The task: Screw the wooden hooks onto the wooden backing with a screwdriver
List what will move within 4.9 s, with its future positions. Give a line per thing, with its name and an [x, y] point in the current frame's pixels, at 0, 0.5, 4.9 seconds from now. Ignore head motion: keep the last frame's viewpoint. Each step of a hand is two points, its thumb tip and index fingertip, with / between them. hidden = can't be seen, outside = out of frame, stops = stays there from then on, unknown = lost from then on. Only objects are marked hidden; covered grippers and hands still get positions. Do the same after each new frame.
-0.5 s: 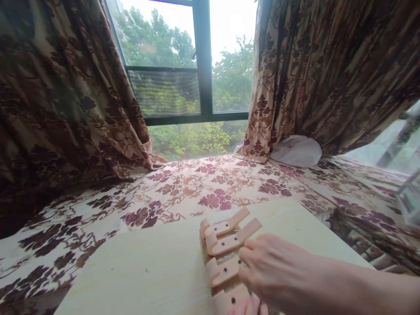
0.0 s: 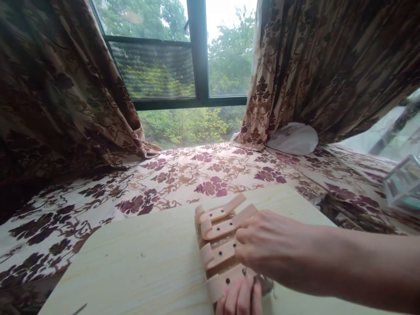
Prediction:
black-handled screwdriver: hidden [248, 261] [272, 246]
right hand: [255, 255]/[259, 271] [255, 251]/[261, 262] [280, 261]/[267, 251]

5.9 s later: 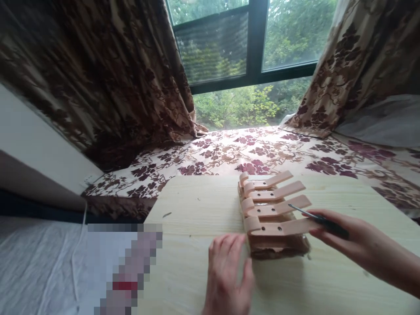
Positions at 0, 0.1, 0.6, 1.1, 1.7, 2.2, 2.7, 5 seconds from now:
black-handled screwdriver: [322, 221] [324, 224] [322, 231] [324, 233] [333, 235] [326, 236] [320, 238] [285, 224]
long dark screw: [167, 214] [167, 214] [167, 214] [169, 214] [236, 209] hidden hidden [260, 227]
left hand: [242, 262]/[244, 239] [205, 248]/[208, 234] [163, 216]/[157, 213] [170, 215]/[165, 211] [231, 208]/[233, 213] [265, 216]/[267, 227] [266, 224]/[265, 230] [269, 264]/[261, 232]
right hand: [312, 228]/[302, 217] [313, 232]/[305, 216] [311, 231]/[307, 219] [311, 230]/[308, 217] [329, 241]/[318, 228] unknown

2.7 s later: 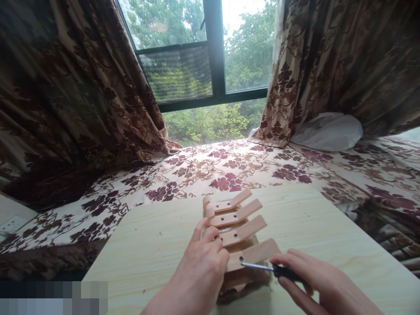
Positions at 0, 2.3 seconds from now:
black-handled screwdriver: [280, 271] [243, 263]
left hand: [228, 263]/[226, 273] [241, 311]/[229, 269]
right hand: [283, 278]/[271, 270] [248, 267]/[243, 274]

